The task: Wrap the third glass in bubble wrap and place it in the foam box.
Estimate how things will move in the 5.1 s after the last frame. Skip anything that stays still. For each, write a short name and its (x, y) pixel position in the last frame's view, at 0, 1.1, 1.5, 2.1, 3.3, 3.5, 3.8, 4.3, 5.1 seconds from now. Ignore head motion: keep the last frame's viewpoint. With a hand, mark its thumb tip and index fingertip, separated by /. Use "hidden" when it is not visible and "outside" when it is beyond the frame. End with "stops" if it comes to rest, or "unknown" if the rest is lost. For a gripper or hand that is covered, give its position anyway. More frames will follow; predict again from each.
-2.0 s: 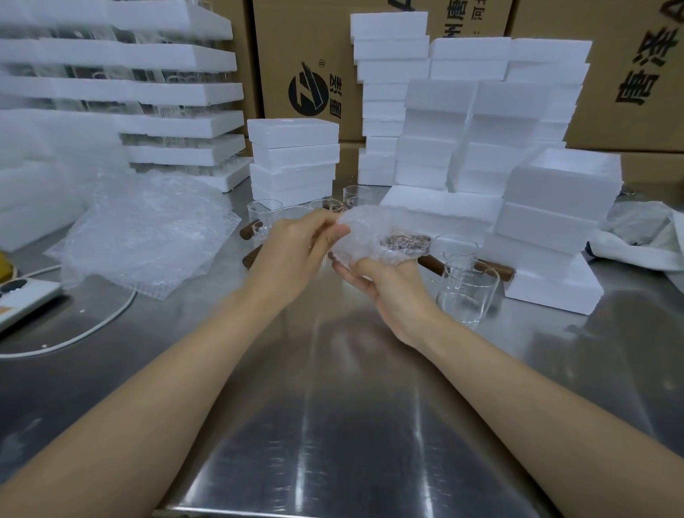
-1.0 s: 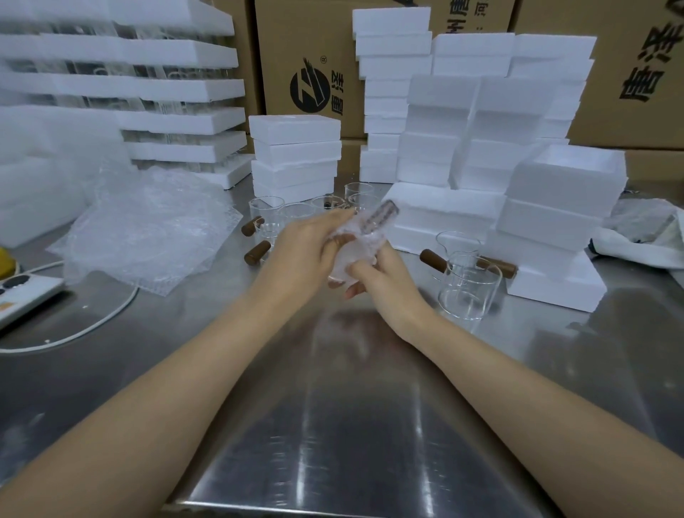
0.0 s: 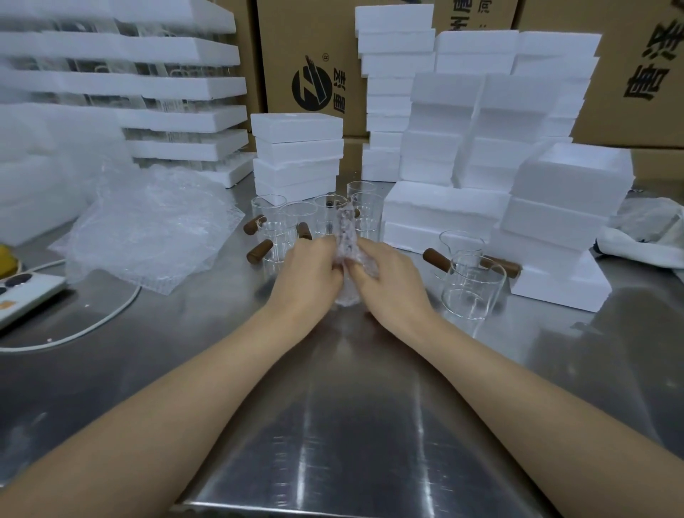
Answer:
bubble-wrapped glass with wooden handle: (347, 267) (357, 259) (367, 261) (369, 262) (355, 260) (358, 262) (340, 234) (275, 163) (354, 247)
white foam box base: (573, 176) (573, 176) (573, 176) (573, 176) (578, 168) (577, 146) (464, 148) (359, 248) (350, 283)
left hand: (328, 259)/(340, 260) (343, 229)/(340, 270) (372, 263)/(363, 250) (389, 273)/(355, 266) (372, 264)/(349, 262) (365, 262)/(344, 268) (358, 229)/(329, 249) (278, 150)/(273, 177) (358, 243)/(322, 251)
right hand: (349, 257)/(341, 259) (365, 260)/(360, 233) (391, 243)/(375, 232) (387, 265)/(371, 243) (510, 205)/(546, 172) (514, 183)/(551, 152) (420, 195)/(451, 161) (376, 250)/(382, 240) (400, 287)/(397, 276)

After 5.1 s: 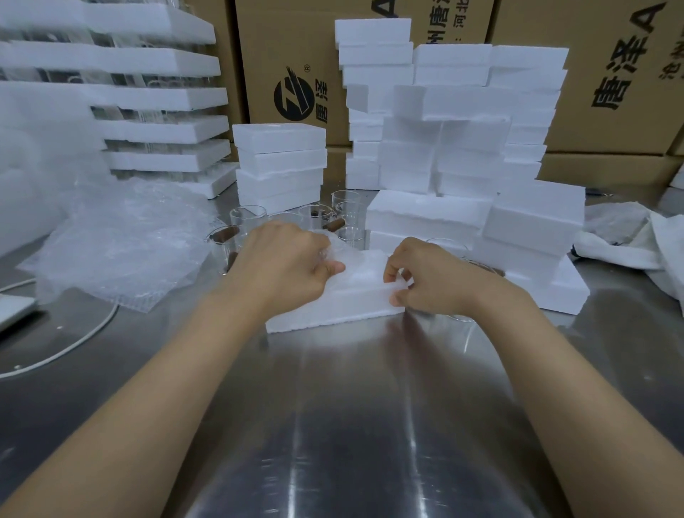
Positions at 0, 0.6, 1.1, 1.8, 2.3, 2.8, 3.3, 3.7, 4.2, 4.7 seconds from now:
bubble-wrapped glass with wooden handle: (340, 258) (349, 262) (359, 272) (356, 262) (355, 253) (351, 253) (345, 257) stops
white foam box base: (337, 295) (317, 304) (306, 300) (336, 296) (329, 282) (326, 281) (327, 280) (328, 280) (329, 280) (334, 288)
white foam box lid: (534, 214) (534, 214) (534, 214) (534, 214) (534, 214) (534, 214) (534, 214) (534, 214) (539, 214) (350, 218)
left hand: (344, 254)/(308, 264) (367, 265)/(343, 264) (364, 259)/(352, 265) (277, 243)/(259, 267) (334, 242)/(325, 240) (348, 277)/(332, 238) (345, 283)/(325, 253) (346, 285)/(322, 254) (345, 287)/(324, 249) (290, 192)/(274, 189)
right hand: (387, 296)/(383, 285) (363, 314)/(366, 298) (363, 314)/(372, 287) (367, 267)/(391, 255) (357, 284)/(379, 232) (357, 277)/(370, 239) (404, 245)/(398, 250) (412, 226)/(397, 219) (489, 219)/(510, 201) (390, 212)/(388, 187)

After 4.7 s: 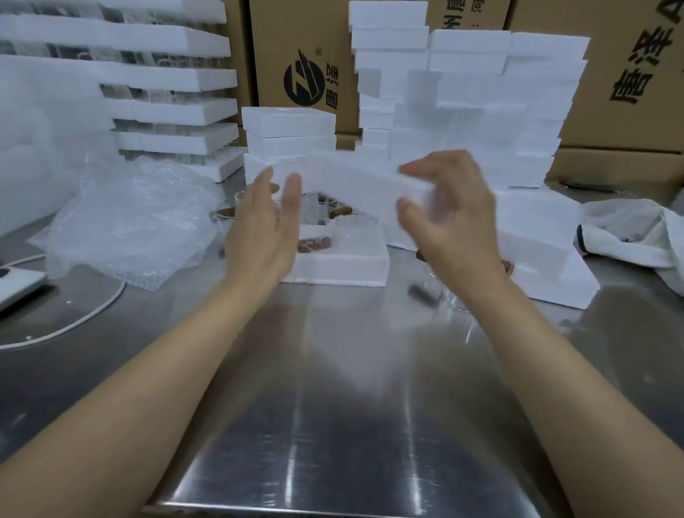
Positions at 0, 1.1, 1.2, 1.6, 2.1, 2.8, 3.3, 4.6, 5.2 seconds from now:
white foam box base: (331, 263) (331, 263) (331, 263) (331, 263) (331, 263) (331, 263) (331, 263) (331, 263) (342, 281)
white foam box lid: (369, 187) (340, 216) (340, 219) (348, 224) (347, 224) (345, 224) (348, 206) (345, 222) (341, 233)
left hand: (299, 174)/(283, 172) (293, 194)/(276, 221) (295, 191)/(280, 211) (335, 220)/(297, 197) (293, 203)/(292, 225) (297, 201)/(278, 244) (299, 192)/(277, 240) (293, 198)/(287, 221) (296, 205)/(293, 218)
right hand: (401, 197)/(399, 172) (384, 226)/(390, 188) (381, 232)/(388, 199) (390, 231)/(397, 203) (392, 225)/(399, 210) (400, 220)/(397, 201) (391, 223)/(400, 190) (383, 224)/(390, 209) (389, 222)/(388, 205)

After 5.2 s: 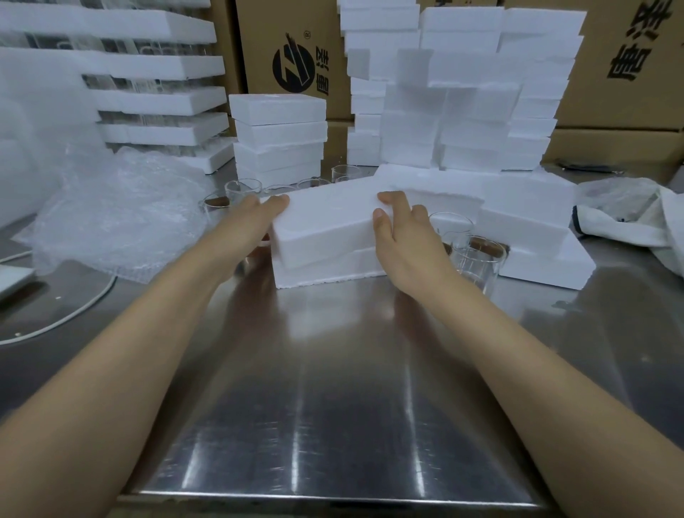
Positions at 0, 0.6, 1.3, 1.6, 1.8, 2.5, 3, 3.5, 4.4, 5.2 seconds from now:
white foam box base: (331, 268) (333, 271) (336, 271) (325, 297) (336, 308) (337, 272) (335, 263) (338, 263) (343, 261) (341, 256)
white foam box lid: (331, 220) (331, 220) (334, 221) (325, 236) (338, 235) (339, 222) (337, 213) (341, 217) (346, 216) (346, 209)
left hand: (285, 193)/(283, 207) (287, 197)/(296, 212) (288, 193)/(292, 210) (303, 230)/(302, 238) (320, 226)/(318, 265) (272, 217)/(272, 199) (286, 175)/(279, 237) (283, 191)/(291, 221) (290, 204)/(289, 217) (297, 188)/(317, 200)
right hand: (379, 207)/(379, 191) (362, 212)/(377, 198) (374, 254)/(385, 206) (384, 230)/(375, 192) (359, 212)/(362, 194) (351, 244)/(363, 199) (363, 244)/(373, 198) (364, 250)/(369, 199) (379, 257)/(381, 198) (382, 250)/(382, 189)

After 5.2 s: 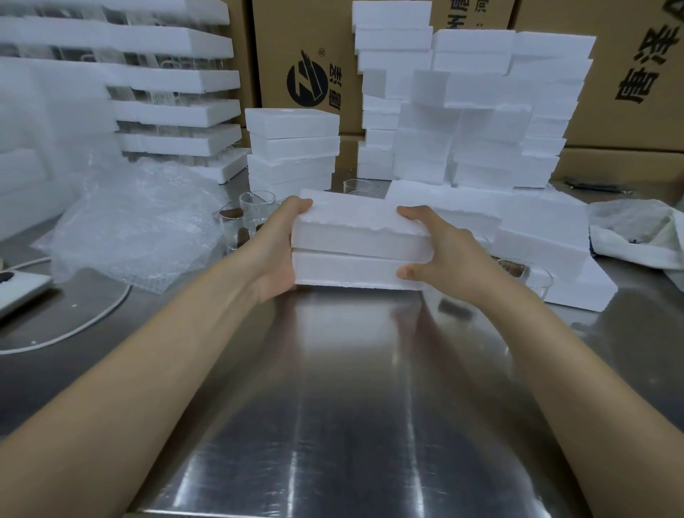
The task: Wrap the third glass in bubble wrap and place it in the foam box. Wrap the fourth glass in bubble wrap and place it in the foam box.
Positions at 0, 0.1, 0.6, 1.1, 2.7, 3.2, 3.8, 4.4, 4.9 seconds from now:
white foam box base: (356, 271) (353, 273) (348, 274) (354, 250) (301, 81) (295, 89) (288, 98) stops
white foam box lid: (361, 224) (358, 227) (351, 227) (351, 202) (300, 41) (293, 57) (287, 72) stops
white foam box half: (541, 232) (541, 232) (541, 232) (541, 232) (541, 232) (541, 232) (541, 232) (541, 232) (547, 218)
left hand: (315, 203)/(333, 215) (313, 211)/(329, 218) (310, 203)/(321, 224) (302, 200)/(323, 212) (262, 19)/(272, 39) unknown
right hand: (397, 266)/(398, 206) (394, 268)/(393, 208) (387, 226)/(388, 208) (416, 195)/(418, 187) (363, 241)/(349, 223) (347, 244)/(340, 235) (364, 245)/(349, 234) (390, 255)/(370, 245) (499, 226)/(524, 198)

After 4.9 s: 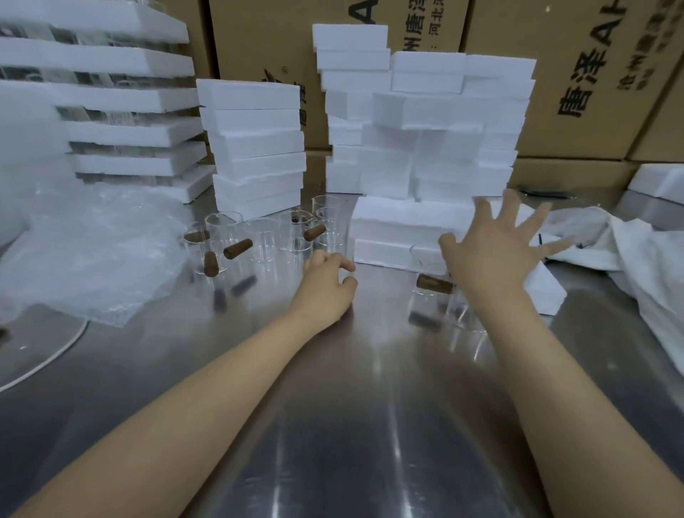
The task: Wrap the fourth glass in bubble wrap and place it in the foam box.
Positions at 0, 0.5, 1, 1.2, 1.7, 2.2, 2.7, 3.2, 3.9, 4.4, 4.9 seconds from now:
white foam box half: (502, 230) (524, 157) (324, 216) (336, 242) (317, 270) (313, 285) (299, 312) (298, 310) (306, 302) stops
white foam box half: (540, 290) (540, 290) (540, 290) (540, 290) (502, 269) (403, 203) (363, 274) (359, 285) (374, 292) stops
glass cup with wooden handle: (430, 269) (430, 269) (430, 269) (430, 269) (430, 269) (430, 269) (430, 269) (430, 269) (423, 260) (366, 206) (336, 214)
left hand: (347, 274)/(354, 263) (346, 269)/(353, 255) (324, 231)/(317, 218) (321, 241)/(323, 232) (303, 267)/(294, 280) (334, 273)/(328, 261) (309, 302)/(302, 293) (310, 298)/(307, 293) (371, 293)/(342, 258) (345, 205)/(346, 217) (335, 224)/(328, 207)
right hand: (459, 240)/(480, 213) (478, 180)/(505, 154) (393, 219)/(374, 230) (476, 219)/(465, 205) (480, 261)/(505, 271) (379, 210)/(389, 227) (343, 271)/(372, 297) (337, 283)/(359, 306) (428, 267)/(427, 278) (377, 222)/(374, 226) (384, 218)/(403, 183)

